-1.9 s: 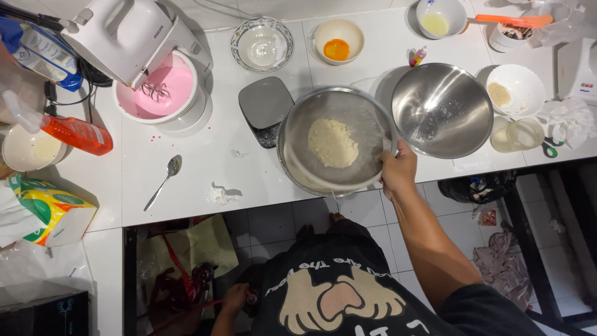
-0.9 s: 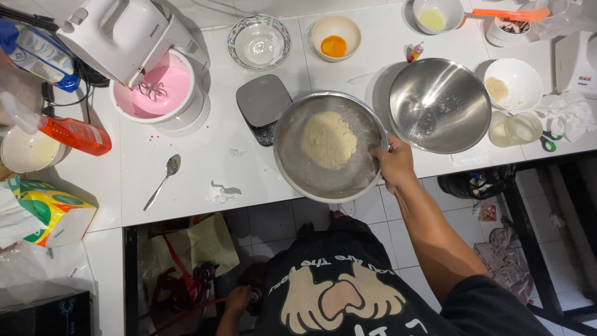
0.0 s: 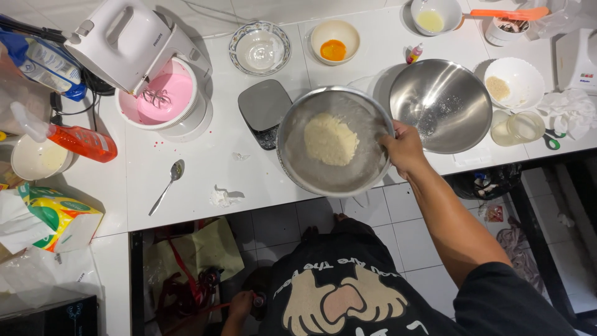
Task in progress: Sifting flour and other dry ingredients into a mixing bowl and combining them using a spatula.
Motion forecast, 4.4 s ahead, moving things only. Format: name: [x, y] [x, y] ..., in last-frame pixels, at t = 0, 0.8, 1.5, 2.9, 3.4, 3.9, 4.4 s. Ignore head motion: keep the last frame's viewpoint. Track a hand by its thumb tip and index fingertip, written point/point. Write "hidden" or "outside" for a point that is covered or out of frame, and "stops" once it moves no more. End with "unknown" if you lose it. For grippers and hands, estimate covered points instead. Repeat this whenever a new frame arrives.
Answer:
round metal mesh sieve: [336, 141] [342, 121] [336, 119] [331, 138] [328, 132] [335, 125] [348, 117]
left hand: [250, 288]/[254, 299] [247, 286]/[253, 296] [248, 289]/[253, 299] [245, 294]/[248, 294] [256, 291]/[265, 307] [258, 293]/[261, 303] [259, 294]/[259, 301]
right hand: [385, 135]/[380, 131] [383, 140]/[379, 136] [375, 142]/[371, 134] [376, 143]/[375, 130] [377, 149]/[376, 139] [378, 154]/[374, 143] [384, 144]/[378, 134]

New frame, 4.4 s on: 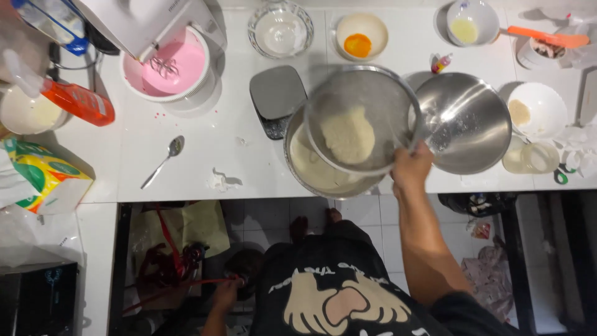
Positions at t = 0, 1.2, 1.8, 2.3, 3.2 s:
round metal mesh sieve: [362, 120] [344, 155] [358, 153] [351, 161] [343, 133]
left hand: [240, 279]/[240, 286] [238, 271]/[242, 278] [231, 272]/[239, 279] [238, 273]/[245, 281] [255, 228]/[254, 231]
right hand: [394, 155]/[391, 143] [393, 165]/[387, 155] [398, 162]/[397, 146] [399, 169]/[392, 158] [386, 156]/[383, 150]

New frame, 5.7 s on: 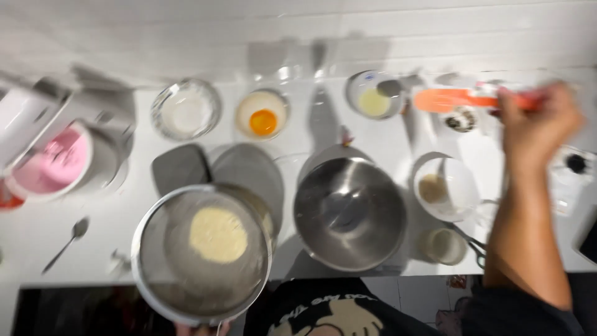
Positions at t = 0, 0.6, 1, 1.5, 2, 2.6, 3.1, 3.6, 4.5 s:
round metal mesh sieve: hidden [205, 255] [188, 262] [183, 260] [179, 255] [187, 252] [186, 256] [177, 252] [179, 254]
orange spatula: [474, 101] [192, 278] [216, 283] [215, 268] [210, 270] [232, 258] [201, 279] [198, 270] [198, 275]
right hand: [501, 94]/[506, 106] [226, 286]/[230, 274] [232, 294]/[236, 284] [229, 281]/[236, 272] [227, 277]/[237, 268] [246, 277]/[254, 269] [220, 284]/[231, 274] [222, 279]/[234, 267] [215, 284]/[228, 274]

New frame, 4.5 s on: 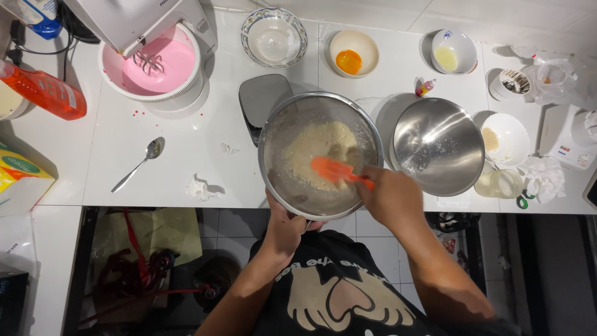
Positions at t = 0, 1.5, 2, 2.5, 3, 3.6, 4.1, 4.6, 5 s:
round metal mesh sieve: [320, 156] [320, 151] [327, 154] [332, 158] [331, 162] [326, 159] [318, 156] [334, 163] [330, 154]
orange spatula: [343, 174] [330, 171] [340, 159] [343, 160] [366, 174] [359, 182] [361, 154] [357, 160] [331, 190]
right hand: [353, 185]/[357, 180] [346, 177]/[350, 172] [352, 174]/[356, 168] [356, 179]/[360, 175] [367, 183]/[370, 180] [366, 187]/[369, 182] [379, 176]/[372, 168] [366, 179]/[366, 174] [350, 193]/[350, 189]

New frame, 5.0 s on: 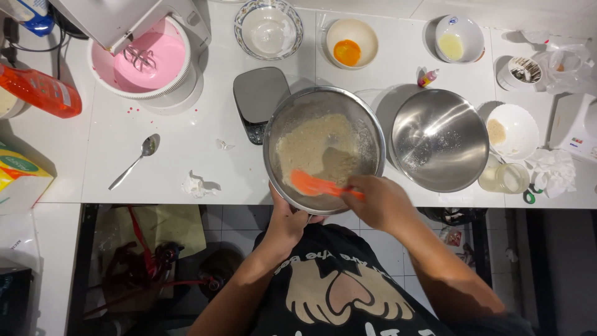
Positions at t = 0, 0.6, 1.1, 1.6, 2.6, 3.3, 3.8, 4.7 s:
round metal mesh sieve: [324, 151] [317, 155] [315, 159] [318, 159] [327, 168] [319, 159] [322, 158] [331, 152]
orange spatula: [326, 188] [336, 185] [353, 158] [421, 145] [396, 141] [397, 152] [341, 156] [333, 178]
left hand: [306, 215]/[282, 165] [301, 217]/[278, 166] [289, 221]/[269, 171] [304, 228]/[275, 178] [246, 203]/[227, 175] [305, 202]/[286, 193] [294, 196]/[291, 181] [303, 195]/[299, 175]
right hand: [344, 190]/[345, 186] [348, 187]/[350, 183] [382, 170]/[378, 164] [372, 173]/[387, 171] [377, 184]/[377, 172] [364, 185]/[371, 182] [354, 181]/[353, 172] [349, 183]/[348, 180]

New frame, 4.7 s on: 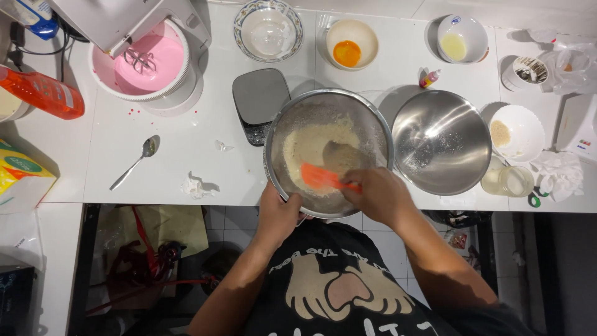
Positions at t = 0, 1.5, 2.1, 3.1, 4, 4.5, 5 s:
round metal mesh sieve: [327, 154] [317, 148] [336, 158] [319, 149] [308, 155] [328, 154] [339, 147]
orange spatula: [330, 179] [344, 190] [358, 171] [354, 149] [414, 151] stops
left hand: [298, 197]/[296, 177] [286, 188]/[280, 168] [300, 197]/[297, 177] [287, 194]/[285, 174] [301, 200]/[292, 187] [325, 227]/[294, 192] [221, 240]/[217, 227]
right hand: [346, 184]/[345, 181] [351, 196]/[347, 189] [364, 186]/[362, 180] [386, 183]/[376, 174] [394, 189]/[425, 168] [363, 191]/[382, 171] [366, 189]/[372, 167]

